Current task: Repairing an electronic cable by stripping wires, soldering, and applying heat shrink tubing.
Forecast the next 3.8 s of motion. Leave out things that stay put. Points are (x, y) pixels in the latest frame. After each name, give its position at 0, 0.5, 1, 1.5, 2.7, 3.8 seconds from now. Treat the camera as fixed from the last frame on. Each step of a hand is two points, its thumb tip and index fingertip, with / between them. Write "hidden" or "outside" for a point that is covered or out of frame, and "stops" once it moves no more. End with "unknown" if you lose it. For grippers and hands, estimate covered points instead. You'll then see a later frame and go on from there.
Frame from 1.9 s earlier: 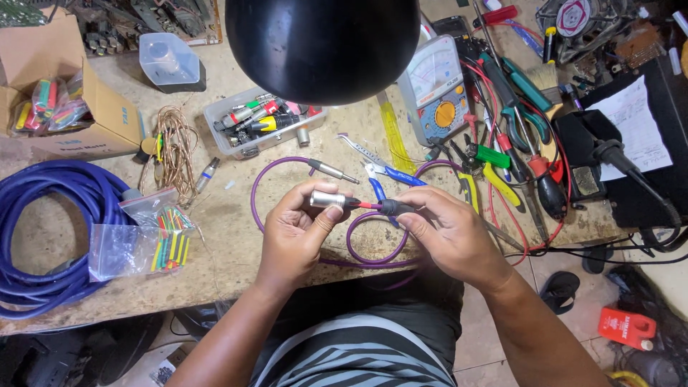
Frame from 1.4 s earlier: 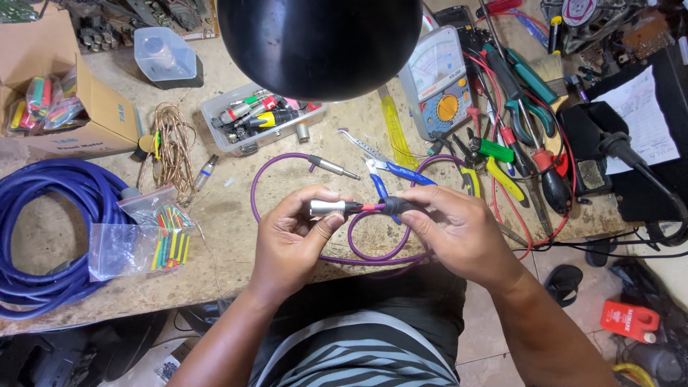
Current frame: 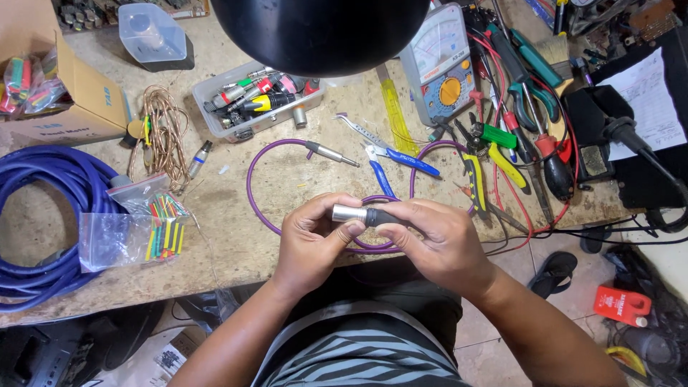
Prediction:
left hand: (363, 224)/(357, 204) (366, 223)/(362, 203) (360, 230)/(357, 213) (359, 236)/(356, 217) (351, 205)/(358, 195) (357, 233)/(362, 221)
right hand: (381, 223)/(377, 211) (371, 242)/(372, 207) (367, 233)/(363, 211) (363, 231)/(365, 245) (371, 214)/(366, 249) (361, 252)/(368, 238)

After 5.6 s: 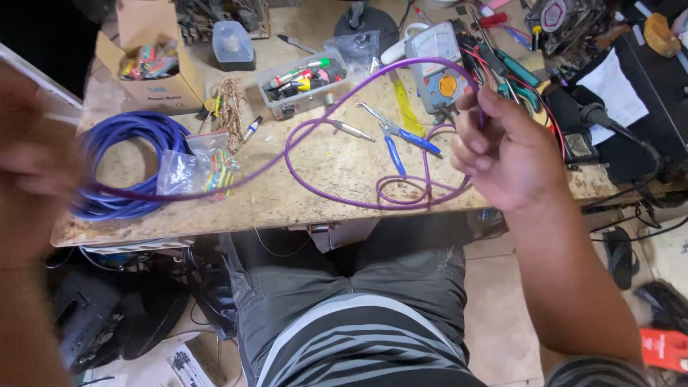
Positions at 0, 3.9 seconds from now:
purple audio cable with metal plugs: (339, 151) (394, 359)
left hand: (101, 102)/(102, 132) outside
right hand: (482, 97)/(459, 114) outside

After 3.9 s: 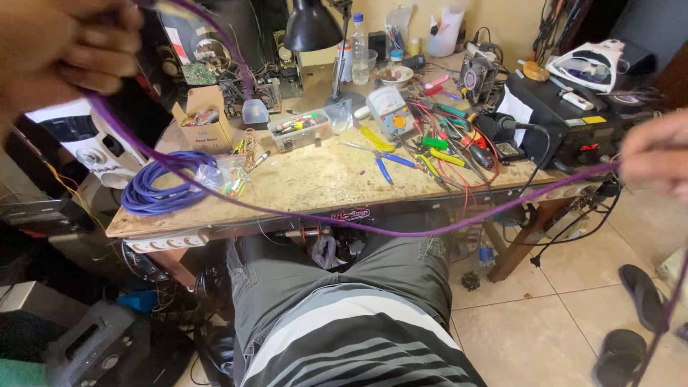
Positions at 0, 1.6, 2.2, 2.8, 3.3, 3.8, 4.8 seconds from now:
purple audio cable with metal plugs: (344, 226) (355, 191) (427, 181) (376, 123) (338, 116) (404, 181) (359, 156)
right hand: (620, 173)/(624, 181) (533, 167)/(529, 172) (458, 118)/(454, 124) (398, 267)/(377, 243) (473, 301)/(465, 307) (484, 157)/(481, 154) (450, 177)/(448, 186)

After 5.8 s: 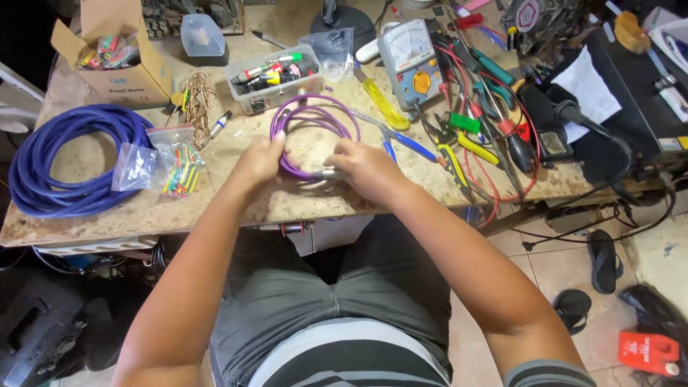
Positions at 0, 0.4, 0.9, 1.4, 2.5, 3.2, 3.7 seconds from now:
purple audio cable with metal plugs: (314, 138) (309, 127) (298, 120) (302, 120) (318, 126) stops
yellow-handled wire strippers: (458, 151) (458, 151) (458, 151) (458, 151) (458, 151) (477, 121) (473, 58)
left hand: (290, 138)/(291, 154) (274, 136)/(265, 138) (281, 130)/(275, 125) (290, 134)/(281, 120) (294, 156)/(282, 155) (295, 159)/(285, 143) (300, 161)/(292, 133)
right hand: (338, 171)/(331, 164) (346, 171)/(342, 157) (317, 152)/(321, 132) (316, 152)/(325, 132) (424, 150)/(449, 107) (474, 129)/(470, 110) (483, 33)/(490, 15)

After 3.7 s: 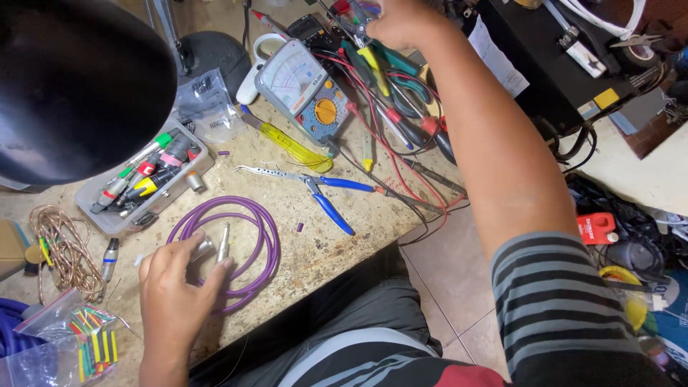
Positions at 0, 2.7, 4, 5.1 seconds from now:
purple audio cable with metal plugs: (226, 254) (210, 258) stops
multimeter probe with red lead: (435, 177) (600, 104) (284, 243) (270, 251)
multimeter probe with black lead: (414, 201) (589, 129) (297, 238) (293, 249)
left hand: (227, 264)/(202, 236) (418, 244)/(442, 261) (196, 257)/(182, 246) (224, 257)/(224, 235)
right hand: (370, 26)/outside (604, 177)/(576, 162) (293, 252)/(286, 251) (281, 259)/(275, 253)

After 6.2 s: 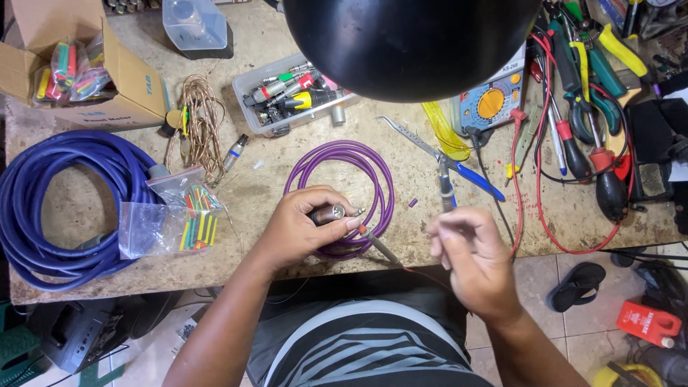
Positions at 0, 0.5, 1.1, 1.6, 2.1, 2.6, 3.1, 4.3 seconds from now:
multimeter probe with black lead: (448, 204) (441, 256) (392, 284) (388, 288) (387, 281) (386, 287) (387, 285) (425, 265)
left hand: (357, 223)/(353, 213) (353, 234)/(349, 225) (348, 231)/(345, 222) (344, 237)/(346, 226) (337, 235)/(347, 226) (344, 233)/(348, 222) (342, 231)/(348, 223) (358, 235)/(355, 226)
right hand: (442, 236)/(436, 219) (429, 261)/(410, 228) (353, 266)/(354, 241) (343, 266)/(344, 246) (343, 261)/(343, 240) (345, 260)/(349, 240) (345, 258)/(347, 239) (386, 243)/(388, 226)

